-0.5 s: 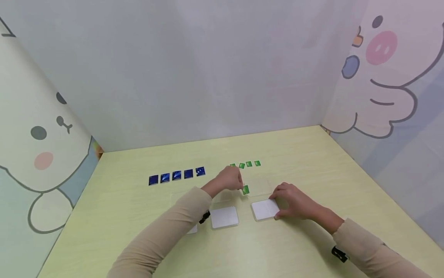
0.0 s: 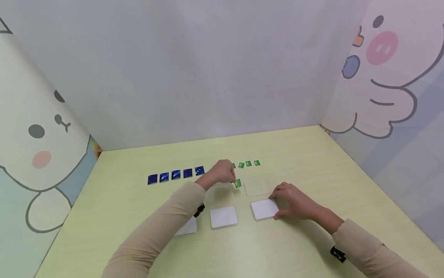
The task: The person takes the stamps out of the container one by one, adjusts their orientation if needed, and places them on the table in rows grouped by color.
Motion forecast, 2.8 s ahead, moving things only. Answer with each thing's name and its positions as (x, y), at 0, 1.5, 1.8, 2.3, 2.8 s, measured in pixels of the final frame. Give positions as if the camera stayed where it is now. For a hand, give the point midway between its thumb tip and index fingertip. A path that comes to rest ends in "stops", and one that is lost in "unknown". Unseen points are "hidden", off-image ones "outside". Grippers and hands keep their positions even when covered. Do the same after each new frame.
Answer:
small green stamp: (238, 184) (224, 172) stops
left hand: (235, 184) (219, 170) (220, 168) (218, 165) (216, 164)

